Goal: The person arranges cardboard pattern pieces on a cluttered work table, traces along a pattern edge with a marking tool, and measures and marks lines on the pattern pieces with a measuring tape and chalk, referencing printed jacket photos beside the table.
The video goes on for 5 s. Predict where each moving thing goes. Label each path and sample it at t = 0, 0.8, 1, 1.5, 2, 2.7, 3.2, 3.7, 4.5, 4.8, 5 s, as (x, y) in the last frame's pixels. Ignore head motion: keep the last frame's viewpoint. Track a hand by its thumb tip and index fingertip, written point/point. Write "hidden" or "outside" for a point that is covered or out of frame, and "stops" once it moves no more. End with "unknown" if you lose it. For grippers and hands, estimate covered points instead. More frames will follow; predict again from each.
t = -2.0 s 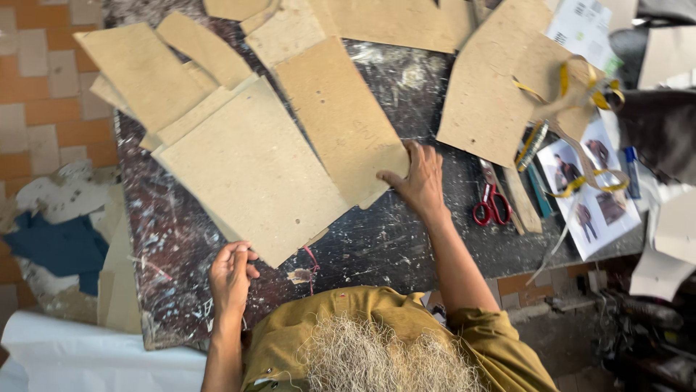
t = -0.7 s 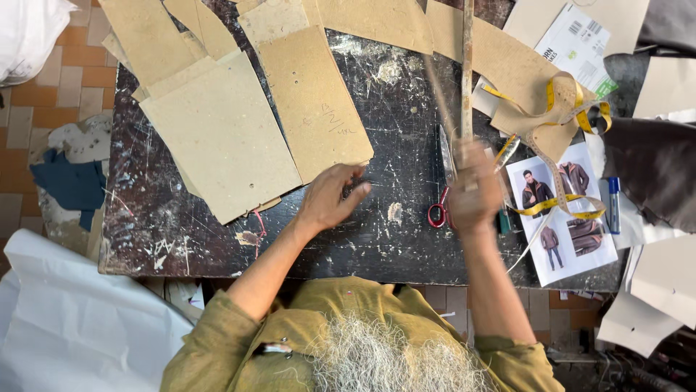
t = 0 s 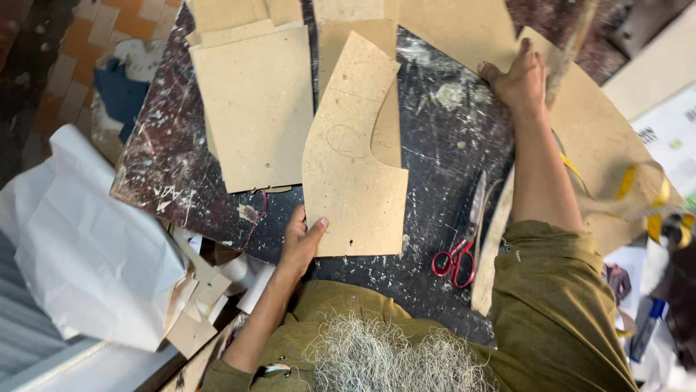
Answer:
curved L-shaped cardboard yoke pattern: (348, 163) (316, 178) (332, 183) (347, 220) (347, 220) (349, 266) (336, 254) (319, 264) (324, 274) stops
large cardboard body panel pattern: (457, 27) (560, 53) (575, 100) (422, 132) (372, 157) stops
yellow and white measuring tape: (636, 201) (636, 201) (636, 201) (636, 201) (580, 313) (504, 263) (436, 285) (443, 292) (506, 294) (495, 280) (519, 284)
left hand: (326, 219)/(323, 204) (309, 233)/(291, 226) (326, 228)/(323, 224) (354, 278)/(357, 289) (308, 243)/(307, 227) (319, 242)/(316, 219) (307, 206)/(301, 176) (292, 220)/(291, 195) (264, 260)/(264, 246) (260, 247)/(248, 222) (262, 225)/(246, 199)
right hand: (478, 69)/(530, 32) (566, 91)/(587, 87) (615, 162)/(614, 151) (449, 181)/(455, 173) (533, 315)/(543, 302) (494, 287)/(495, 280) (387, 276)/(386, 266) (384, 272)/(389, 267) (566, 257)/(568, 248) (581, 206)/(592, 190) (589, 186)/(592, 183)

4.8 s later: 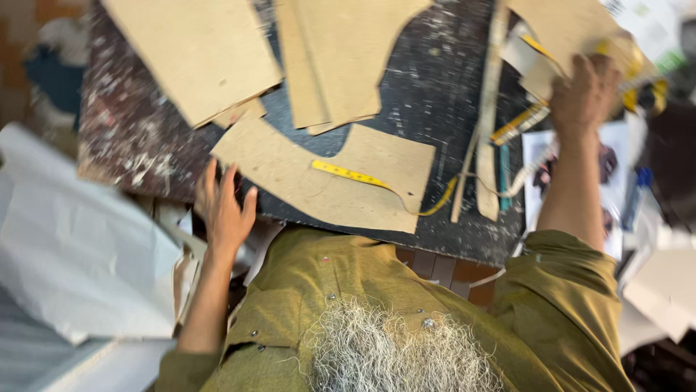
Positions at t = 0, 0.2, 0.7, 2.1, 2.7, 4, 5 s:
curved L-shaped cardboard yoke pattern: (332, 183) (326, 186) (336, 196) (343, 190) stops
yellow and white measuring tape: (489, 187) (508, 187) (484, 172) (322, 197) (323, 172) (330, 174) (348, 171)
left hand: (253, 192)/(235, 167) (250, 171)/(227, 146) (335, 193)/(316, 153) (262, 139)/(253, 134) (255, 136)/(248, 132) (255, 136)/(248, 132) (304, 182)/(317, 174)
right hand: (563, 83)/(572, 63) (569, 59)/(571, 55) (406, 159)/(395, 154) (324, 190)/(337, 193) (328, 189)/(339, 191) (338, 188)/(349, 202) (334, 185)/(323, 174)

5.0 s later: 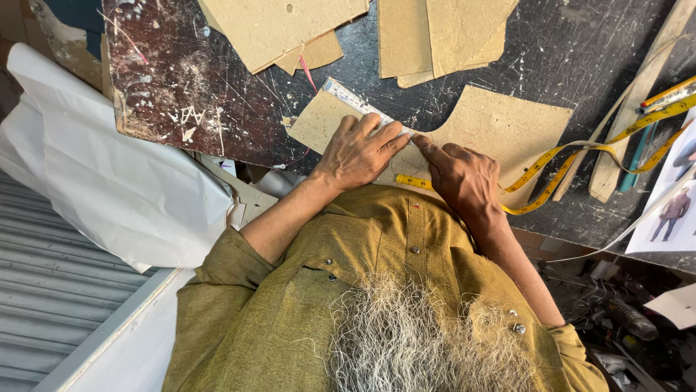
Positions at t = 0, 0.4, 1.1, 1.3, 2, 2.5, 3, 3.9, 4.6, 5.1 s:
yellow and white measuring tape: (517, 185) (547, 162) (561, 155) (586, 145) (533, 125) (528, 72) (524, 58) outside (557, 126) (535, 177)
left hand: (390, 146)/(406, 136) (404, 150)/(400, 147) (419, 159)/(405, 159) (431, 161)/(426, 161) (449, 154)/(447, 139) (466, 154)/(462, 130) (466, 151)/(464, 127) (508, 114)/(486, 119) (360, 144)/(351, 138) (336, 135)/(325, 131)
right hand: (429, 153)/(417, 138) (453, 140)/(466, 137) (460, 136)/(472, 133) (482, 119)/(488, 113) (496, 105)/(501, 97) (511, 74)/(514, 66) (501, 64)/(516, 55) outside (551, 81)/(555, 95) (531, 155)/(529, 151)

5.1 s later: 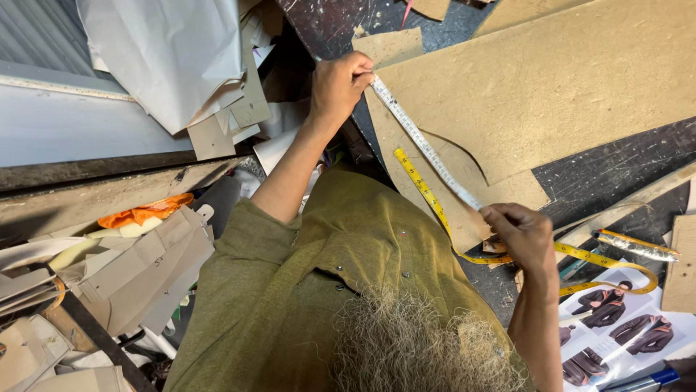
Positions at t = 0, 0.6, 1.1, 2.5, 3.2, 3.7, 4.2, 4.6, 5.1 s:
yellow and white measuring tape: (484, 223) (481, 229) (472, 238) (512, 230) (513, 240) (508, 237) (507, 238) (498, 237) (534, 242)
left hand: (373, 73)/(369, 62) (373, 77)/(372, 62) (388, 107)/(371, 71) (415, 129)/(392, 103) (426, 139)/(441, 144) (443, 156)/(438, 142) (462, 153)/(450, 138) (469, 132)/(472, 130) (449, 139)/(447, 96)
right hand: (492, 210)/(491, 209) (478, 215)/(481, 209) (468, 223)/(469, 218) (518, 172)/(520, 173) (521, 165)/(525, 173) (517, 174)/(522, 182) (514, 183)/(517, 191) (506, 194)/(506, 203) (584, 222)/(581, 218)

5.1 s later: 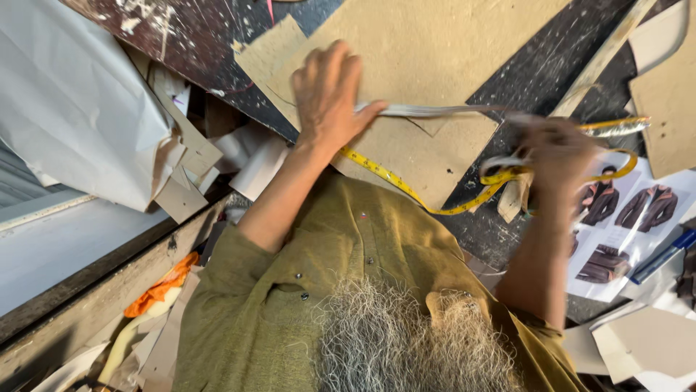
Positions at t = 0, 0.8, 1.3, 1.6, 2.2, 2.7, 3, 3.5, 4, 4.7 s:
curved L-shaped cardboard yoke pattern: (397, 144) (322, 116) (204, 21) outside outside outside stops
large cardboard body panel pattern: (435, 49) (559, 3) (608, 121) (593, 111) outside outside stops
yellow and white measuring tape: (500, 169) (446, 132) stops
left hand: (377, 104)/(353, 64) (294, 83)/(261, 12) outside outside outside outside outside outside outside outside
right hand: (543, 126)/(538, 123) (616, 87)/(620, 106) (604, 284)/(618, 276) (541, 229)/(582, 240) (458, 4)/outside outside outside outside (468, 8)/(458, 31) outside/(470, 5)

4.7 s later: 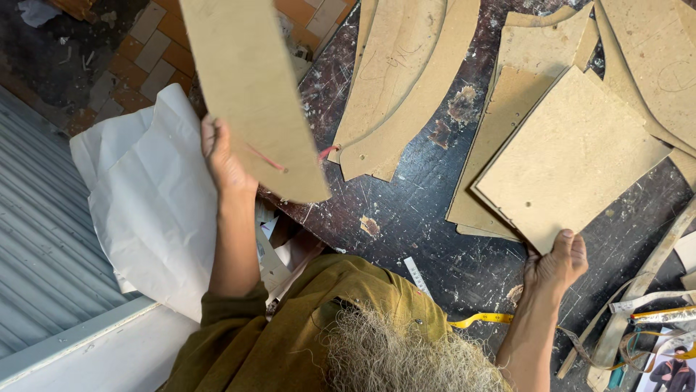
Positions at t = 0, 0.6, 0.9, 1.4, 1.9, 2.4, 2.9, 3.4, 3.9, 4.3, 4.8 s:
wide pale cardboard pattern stack: (571, 158) (427, 110) stops
long cardboard pattern with rounded end: (250, 87) (250, 76) (322, 84) (343, 100) (344, 88) (323, 65) (330, 101) (309, 107) (309, 95) (377, 87) (337, 2)
brown rectangular cardboard pattern: (502, 122) (516, 154) (524, 150) (608, 159) (602, 165) (602, 165) (602, 165) (602, 165) (602, 165) (602, 165) (583, 171)
tapered cardboard sleeve pattern with lines: (541, 47) (541, 47) (541, 47) (541, 47) (510, 134) (503, 140) (514, 112) (541, 124) (472, 131) (403, 138) (338, 116)
left hand: (220, 121)/(222, 108) (234, 140)/(240, 127) (288, 147)/(291, 142) (304, 151)/(306, 146) (304, 152)/(306, 146) (297, 148)/(298, 139) (283, 145)/(302, 133) (276, 149)/(286, 139) (288, 151)/(288, 135) (374, 194)/(362, 160) (326, 169)/(310, 145)
right hand: (569, 225)/(561, 227) (463, 198)/(531, 177) (441, 209)/(515, 178) (603, 238)/(631, 226) (450, 222)/(522, 197) (472, 217)/(530, 201) (459, 213)/(528, 178) (557, 209)/(563, 189) (478, 231)/(485, 212) (415, 213)/(428, 194) (560, 229)/(604, 230)

